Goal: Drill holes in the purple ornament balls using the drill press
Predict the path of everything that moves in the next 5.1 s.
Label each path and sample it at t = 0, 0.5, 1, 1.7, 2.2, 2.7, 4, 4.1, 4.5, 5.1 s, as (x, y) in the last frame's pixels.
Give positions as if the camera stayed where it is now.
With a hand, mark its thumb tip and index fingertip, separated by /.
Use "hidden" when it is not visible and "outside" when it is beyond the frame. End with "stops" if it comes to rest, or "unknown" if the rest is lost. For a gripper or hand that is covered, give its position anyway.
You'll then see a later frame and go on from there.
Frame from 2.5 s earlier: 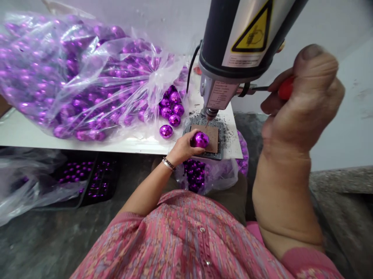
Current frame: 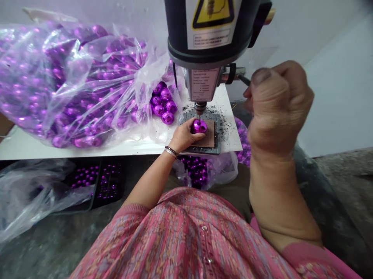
drill press lever with red knob: (248, 84) (243, 89) (240, 103) (267, 75) (262, 79) (260, 85) (258, 86) (258, 86) (255, 87) (245, 88)
purple ornament ball: (199, 127) (199, 128) (199, 127) (198, 159) hidden hidden hidden hidden hidden hidden
purple ornament ball: (168, 118) (168, 118) (168, 118) (168, 118) (168, 118) (171, 122) (193, 127) (194, 127) (199, 127) (200, 127)
left hand: (203, 135)/(200, 122) (203, 135)/(200, 122) (204, 135)/(200, 122) (199, 169)/(202, 145) (164, 111)/(165, 116) (176, 126)/(171, 115) (196, 135)/(194, 119) (197, 135)/(195, 119) (202, 136)/(200, 120) (202, 136)/(200, 120)
right hand: (262, 69)/(254, 96) (250, 95)/(243, 109) (249, 106)/(235, 113) (308, 15)/(265, 69) (300, 28)/(258, 83) (295, 39)/(254, 85) (279, 44)/(255, 80) (279, 47)/(255, 81) (279, 54)/(254, 90) (255, 89)/(245, 106)

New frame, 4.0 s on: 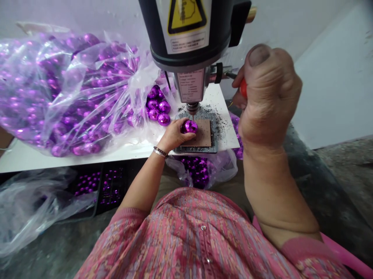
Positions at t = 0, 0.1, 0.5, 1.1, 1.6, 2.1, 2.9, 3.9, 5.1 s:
drill press lever with red knob: (241, 84) (241, 85) (239, 86) (231, 86) (232, 93) (244, 85) (246, 81) (242, 84) (241, 85)
purple ornament ball: (164, 119) (164, 119) (164, 119) (164, 119) (164, 119) (164, 119) (164, 119) (159, 128) (189, 126)
left hand: (193, 135)/(189, 120) (194, 136)/(191, 120) (198, 135)/(195, 120) (198, 136)/(195, 120) (199, 135)/(195, 120) (199, 137)/(194, 121) (181, 144)/(179, 133) (163, 119)/(173, 123) (194, 133)/(190, 120)
right hand: (255, 44)/(238, 79) (255, 46)/(238, 80) (256, 53)/(239, 88) (240, 87)/(234, 104) (238, 100)/(230, 107) (265, 53)/(239, 89) (277, 27)/(244, 73) (272, 38)/(241, 81) (257, 49)/(244, 80)

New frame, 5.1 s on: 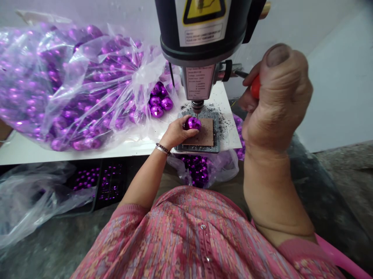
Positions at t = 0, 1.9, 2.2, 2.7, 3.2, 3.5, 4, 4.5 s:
drill press lever with red knob: (253, 83) (264, 47) (252, 86) (240, 83) (239, 90) (238, 92) (260, 64) (257, 68)
purple ornament ball: (194, 124) (198, 126) (198, 126) (198, 126) (198, 126) (198, 127) (198, 154) hidden
left hand: (196, 132)/(193, 118) (201, 134)/(199, 124) (201, 134)/(200, 123) (201, 134)/(199, 125) (202, 134)/(199, 123) (203, 134)/(199, 121) (191, 145)/(190, 129) (164, 117)/(157, 104)
right hand: (275, 44)/(255, 78) outside/(266, 47) (250, 48)/(257, 83) (256, 86)/(237, 67) (247, 99)/(232, 83) (250, 91)/(234, 80) (290, 11)/(245, 70) (279, 18)/(269, 82)

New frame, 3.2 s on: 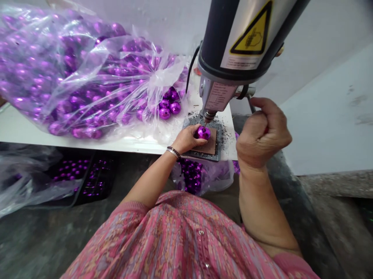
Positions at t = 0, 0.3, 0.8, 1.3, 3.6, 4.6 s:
drill press lever with red knob: (253, 109) (252, 110) (277, 92) (274, 95) (275, 87) (256, 110)
purple ornament ball: (203, 133) (202, 135) (200, 160) hidden hidden hidden
purple ornament ball: (165, 113) (165, 113) (165, 113) (166, 112) (203, 133) (202, 133)
left hand: (205, 141)/(204, 131) (206, 142)/(204, 129) (195, 150)/(195, 135) (170, 120)/(166, 106) (205, 141)/(205, 132) (206, 142)/(205, 132)
right hand: (258, 117)/(247, 101) (263, 111)/(249, 100) (307, 59)/(263, 93) (298, 62)/(282, 107) (304, 58)/(267, 68) (263, 116)/(255, 97)

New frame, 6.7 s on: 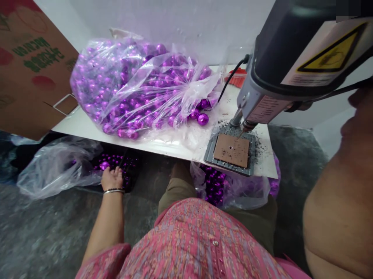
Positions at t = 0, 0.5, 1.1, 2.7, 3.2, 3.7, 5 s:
drill press lever with red knob: hidden (356, 88) (358, 87) hidden hidden (356, 92) (317, 118)
purple ornament ball: (203, 119) (204, 118) (211, 135) (227, 140) (229, 140) (232, 142) (234, 143)
left hand: (124, 156)/(125, 164) (201, 125)/(206, 113) (210, 132)/(212, 131) (232, 144)/(229, 139) (234, 146)/(231, 138) (234, 151)/(232, 133) (238, 152)/(235, 140)

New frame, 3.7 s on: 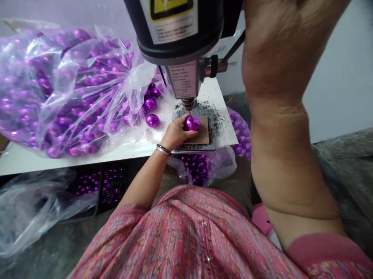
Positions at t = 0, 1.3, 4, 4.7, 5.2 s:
drill press lever with red knob: (239, 43) (225, 81) (245, 52) (239, 54) (237, 54)
purple ornament ball: (153, 120) (153, 120) (157, 120) (160, 128) (179, 125)
left hand: (195, 133)/(190, 115) (198, 132)/(194, 121) (160, 126)/(154, 117) (154, 121)/(165, 124) (184, 131)/(179, 117)

